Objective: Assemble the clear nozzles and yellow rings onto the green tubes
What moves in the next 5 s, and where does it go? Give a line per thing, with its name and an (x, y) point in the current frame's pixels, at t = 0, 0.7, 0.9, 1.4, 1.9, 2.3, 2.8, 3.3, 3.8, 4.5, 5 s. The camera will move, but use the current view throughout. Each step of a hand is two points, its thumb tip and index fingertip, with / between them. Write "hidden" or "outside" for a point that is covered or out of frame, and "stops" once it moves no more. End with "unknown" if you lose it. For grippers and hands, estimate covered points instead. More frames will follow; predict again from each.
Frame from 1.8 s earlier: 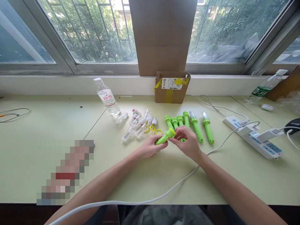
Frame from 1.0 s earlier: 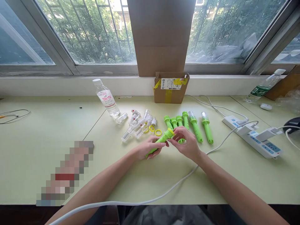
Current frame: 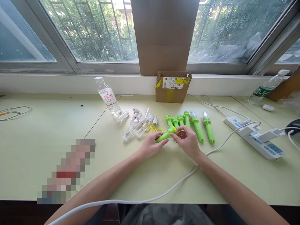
left hand: (168, 140)/(167, 139) (168, 139)/(167, 139) (168, 139)/(168, 140) (166, 137)/(167, 142) (168, 143)/(165, 143) (166, 139)/(164, 139) (168, 139)/(165, 143) (167, 140)/(165, 145) (167, 138)/(162, 136) (168, 137)/(164, 140) (166, 135)/(163, 143)

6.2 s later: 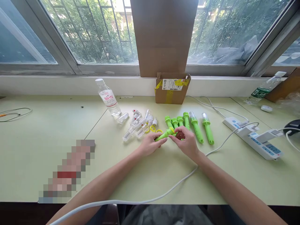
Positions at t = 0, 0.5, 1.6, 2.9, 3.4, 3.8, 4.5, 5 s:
left hand: (167, 139)/(165, 144) (165, 136)/(166, 142) (167, 139)/(164, 137) (165, 135)/(164, 142) (167, 142)/(163, 142) (165, 138)/(162, 135) (167, 138)/(166, 141) (164, 136)/(163, 144)

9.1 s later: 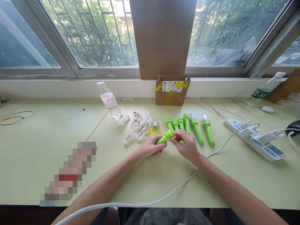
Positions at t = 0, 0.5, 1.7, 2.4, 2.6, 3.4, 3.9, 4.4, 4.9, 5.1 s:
left hand: (168, 143)/(166, 145) (170, 142)/(165, 148) (169, 145)/(165, 145) (168, 145)/(164, 147) (166, 144)/(161, 149) (165, 139)/(161, 136) (166, 142)/(162, 138) (164, 140)/(161, 136) (166, 139)/(162, 139) (166, 138)/(163, 140)

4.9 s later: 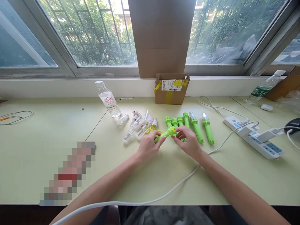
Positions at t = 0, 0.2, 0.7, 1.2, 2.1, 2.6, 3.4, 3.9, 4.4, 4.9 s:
green plastic tube: (165, 134) (165, 135) (164, 137) (165, 134) (164, 136) (163, 137) (165, 136) (164, 135) (163, 136) (159, 140)
left hand: (165, 138)/(161, 138) (166, 137)/(162, 139) (164, 134)/(162, 140) (164, 139)/(161, 136) (165, 137)/(163, 142) (163, 134)/(161, 141) (167, 143)/(164, 138) (167, 142)/(162, 140) (166, 140)/(162, 142) (163, 138)/(163, 146)

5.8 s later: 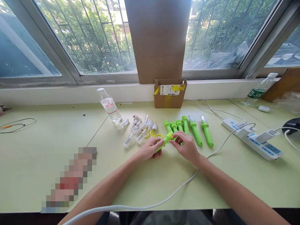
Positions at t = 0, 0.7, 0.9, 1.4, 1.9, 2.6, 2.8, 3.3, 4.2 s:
left hand: (165, 141)/(162, 148) (161, 137)/(161, 147) (165, 143)/(164, 144) (166, 145)/(163, 141) (166, 143)/(165, 145) (163, 138)/(164, 147) (166, 142)/(165, 148) (168, 146)/(165, 144) (165, 142)/(164, 147)

